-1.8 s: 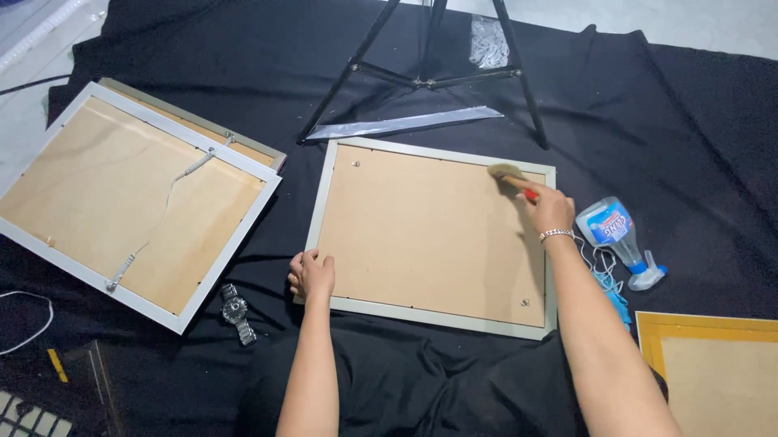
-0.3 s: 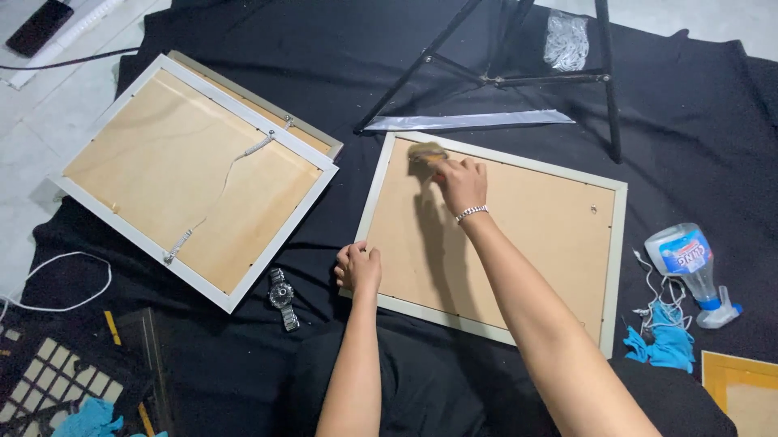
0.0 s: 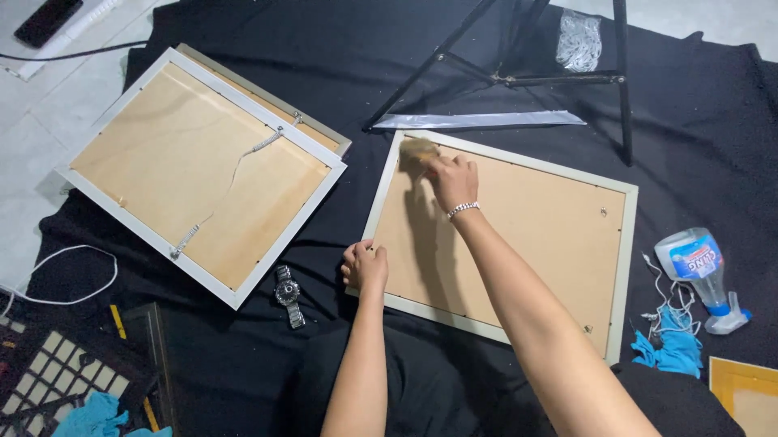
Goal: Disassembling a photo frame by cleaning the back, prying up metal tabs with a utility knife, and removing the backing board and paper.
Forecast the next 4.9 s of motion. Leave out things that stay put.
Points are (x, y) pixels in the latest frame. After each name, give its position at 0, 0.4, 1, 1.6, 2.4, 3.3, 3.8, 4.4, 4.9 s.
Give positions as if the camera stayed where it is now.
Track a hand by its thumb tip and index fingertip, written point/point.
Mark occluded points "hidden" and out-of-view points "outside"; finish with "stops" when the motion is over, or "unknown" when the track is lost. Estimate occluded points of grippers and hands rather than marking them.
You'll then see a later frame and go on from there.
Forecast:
paintbrush with red-tipped wooden handle: (427, 158) (425, 148) (412, 255) (529, 342) outside (709, 295) (687, 294) stops
left hand: (383, 248)/(374, 245) (379, 244)/(369, 242) (343, 237)/(359, 236) (350, 238)/(362, 238) (380, 253)/(363, 247) (382, 264)/(365, 253) (383, 265)/(367, 254) (389, 267)/(374, 253) (390, 268)/(375, 256)
right hand: (425, 175)/(427, 163) (437, 152)/(442, 147) (421, 249)/(417, 247) (510, 294)/(506, 291) (697, 282)/(702, 267) (661, 290)/(669, 280) (637, 298)/(644, 289) (655, 313)/(655, 322) (649, 313)/(677, 324)

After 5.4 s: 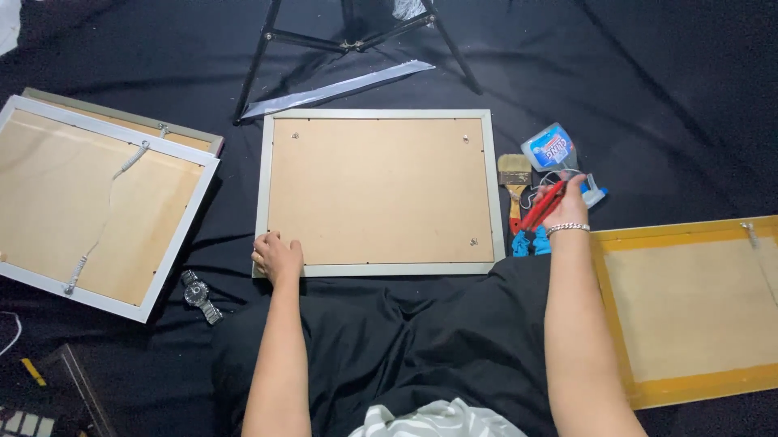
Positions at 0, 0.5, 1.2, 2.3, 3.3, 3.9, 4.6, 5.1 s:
red utility knife: (543, 206) (524, 229) (506, 198) (474, 183) (473, 176) (497, 169) (518, 157) (513, 151)
left hand: (294, 243)/(279, 236) (296, 243)/(282, 236) (297, 242)/(282, 236) (296, 232)/(266, 224) stops
right hand: (588, 170)/(561, 176) (509, 195)/(511, 208) (505, 185)/(502, 168) (470, 177)/(487, 169) (482, 158)/(487, 158) (502, 153)/(501, 160) (485, 161)/(502, 163) (485, 154)/(503, 159)

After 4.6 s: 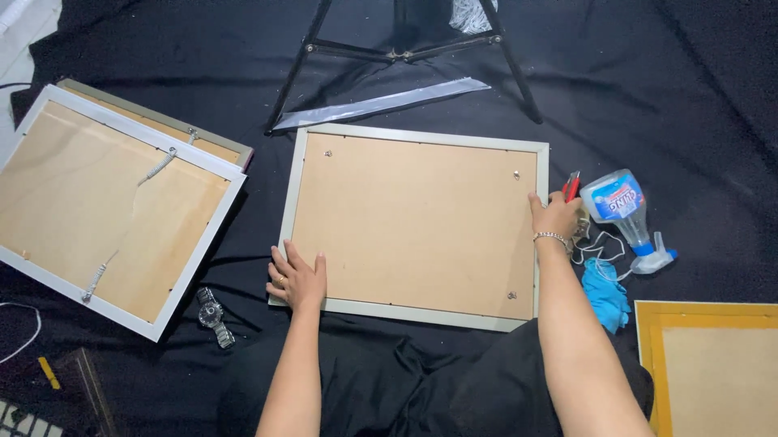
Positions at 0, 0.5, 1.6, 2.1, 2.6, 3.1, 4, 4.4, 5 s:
red utility knife: (570, 192) (566, 187) (598, 188) (554, 219) (510, 249) (467, 279) (494, 269) (480, 281) (481, 287)
left hand: (318, 253)/(287, 242) (319, 255)/(287, 243) (320, 255)/(286, 240) (347, 274)/(343, 259) (385, 304)/(387, 299) (388, 317)/(388, 299) (386, 313)/(384, 294) (331, 289)/(330, 288) (331, 282)/(331, 283)
right hand: (530, 193)/(550, 196) (532, 187)/(552, 193) (573, 204)/(567, 205) (526, 282)/(553, 276) (528, 277)/(555, 270) (459, 307)/(462, 301) (479, 283)/(483, 281) (482, 282)/(489, 282) (473, 282)/(482, 281)

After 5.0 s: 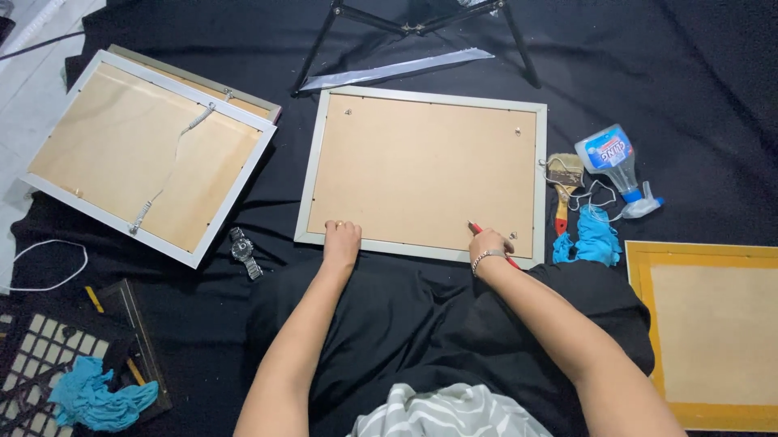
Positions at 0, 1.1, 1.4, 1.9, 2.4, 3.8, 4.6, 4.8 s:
red utility knife: (490, 243) (464, 221) (458, 225) (456, 226) (455, 224) (458, 234) stops
left hand: (352, 234)/(351, 235) (316, 214)/(309, 209) (318, 213)/(310, 211) (313, 204)/(319, 209) (313, 204)/(321, 209) (325, 194)/(309, 179) (329, 135)/(316, 136) (332, 135)/(317, 138)
right hand: (483, 237)/(491, 238) (458, 238)/(460, 236) (454, 243)/(454, 240) (451, 246)/(452, 241) stops

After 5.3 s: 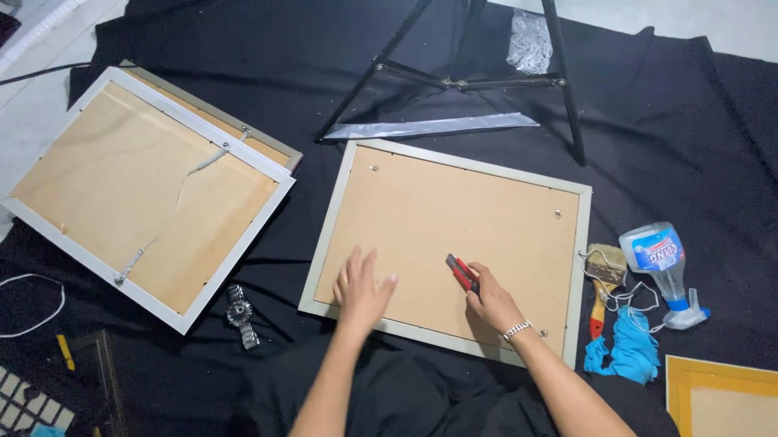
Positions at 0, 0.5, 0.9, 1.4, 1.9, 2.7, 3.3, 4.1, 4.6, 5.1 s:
red utility knife: (468, 280) (449, 271) (404, 198) (394, 172) (389, 169) (400, 154) (396, 139) (388, 140) (399, 136) (502, 250)
left hand: (392, 278)/(372, 254) (408, 272)/(382, 238) (412, 283)/(386, 239) (411, 283)/(385, 237) stops
right hand: (469, 292)/(469, 264) (459, 281)/(463, 258) (416, 209)/(420, 190) (406, 183)/(409, 165) (398, 179)/(406, 163) (410, 171)/(417, 156) (400, 160)/(410, 141) (405, 159)/(412, 146) (405, 156)/(414, 141) (502, 253)/(505, 247)

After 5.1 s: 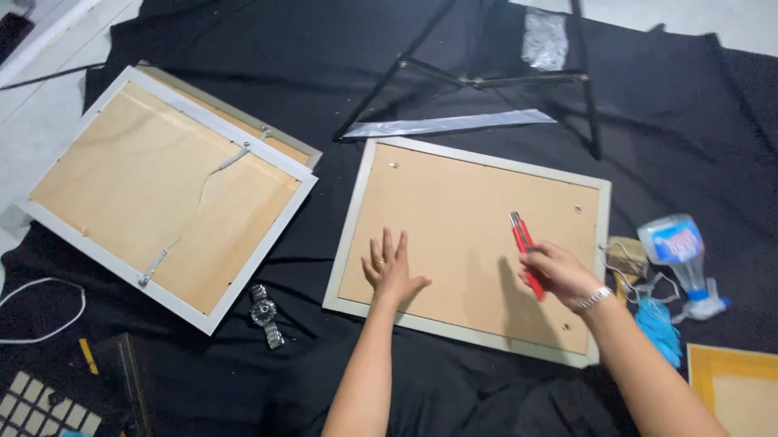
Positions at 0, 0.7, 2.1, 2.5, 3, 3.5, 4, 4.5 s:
red utility knife: (528, 254) (652, 312) (689, 355) (689, 355) (689, 355) (689, 355) (689, 355) hidden
tan backing board: (473, 244) (473, 244) (471, 241) (474, 242) (474, 240) (486, 245) (484, 238) (497, 252)
left hand: (427, 282)/(402, 234) (408, 289)/(359, 261) (355, 280)/(340, 264) (400, 318)/(352, 278) (400, 319)/(350, 274) (399, 317)/(350, 273) (399, 316)/(350, 272) (393, 306)/(345, 262)
right hand: (520, 255)/(521, 249) (612, 292)/(626, 287) (558, 314)/(561, 307) (565, 315)/(565, 312) (567, 309)/(569, 309) (573, 299)/(607, 288) (608, 271)/(597, 278) (625, 274)/(616, 277)

